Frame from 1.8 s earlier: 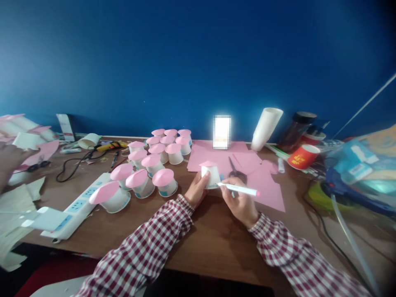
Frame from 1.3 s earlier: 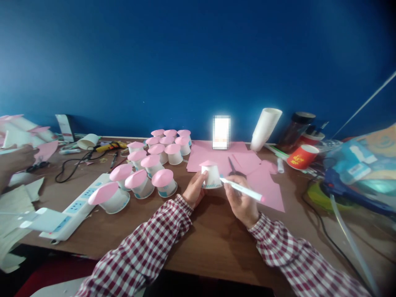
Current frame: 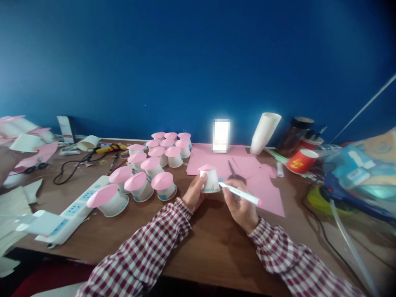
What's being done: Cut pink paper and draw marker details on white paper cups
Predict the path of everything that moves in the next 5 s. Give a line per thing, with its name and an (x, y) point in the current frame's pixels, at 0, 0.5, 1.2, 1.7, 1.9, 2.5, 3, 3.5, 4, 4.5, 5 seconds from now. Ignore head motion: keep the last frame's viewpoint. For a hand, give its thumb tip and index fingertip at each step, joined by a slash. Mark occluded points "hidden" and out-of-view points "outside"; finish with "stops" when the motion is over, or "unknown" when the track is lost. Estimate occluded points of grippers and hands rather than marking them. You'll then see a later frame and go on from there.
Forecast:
white paper cup with pink paper top: (209, 178) (209, 178) (209, 178) (215, 170) (213, 173) stops
white marker with pink end: (241, 193) (240, 193) (242, 193) (249, 193) (249, 193) (242, 193) (241, 192) (241, 192) (240, 192) (241, 189) (239, 194)
left hand: (208, 172)/(215, 174) (208, 172)/(215, 173) (207, 173)/(215, 173) (213, 164)/(214, 170) (212, 167)/(214, 173) stops
right hand: (226, 188)/(224, 185) (226, 188)/(224, 185) (225, 188)/(225, 184) (231, 186)/(231, 182) (231, 186)/(232, 181) (227, 187)/(226, 185) stops

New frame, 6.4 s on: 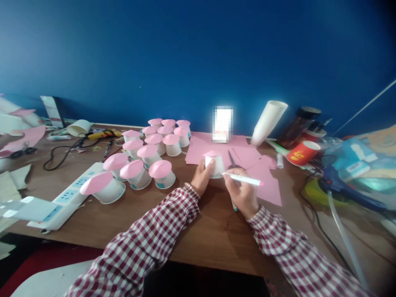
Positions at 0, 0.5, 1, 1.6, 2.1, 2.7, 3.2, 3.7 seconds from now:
white marker with pink end: (244, 179) (244, 179) (242, 179) (239, 186) (244, 182) stops

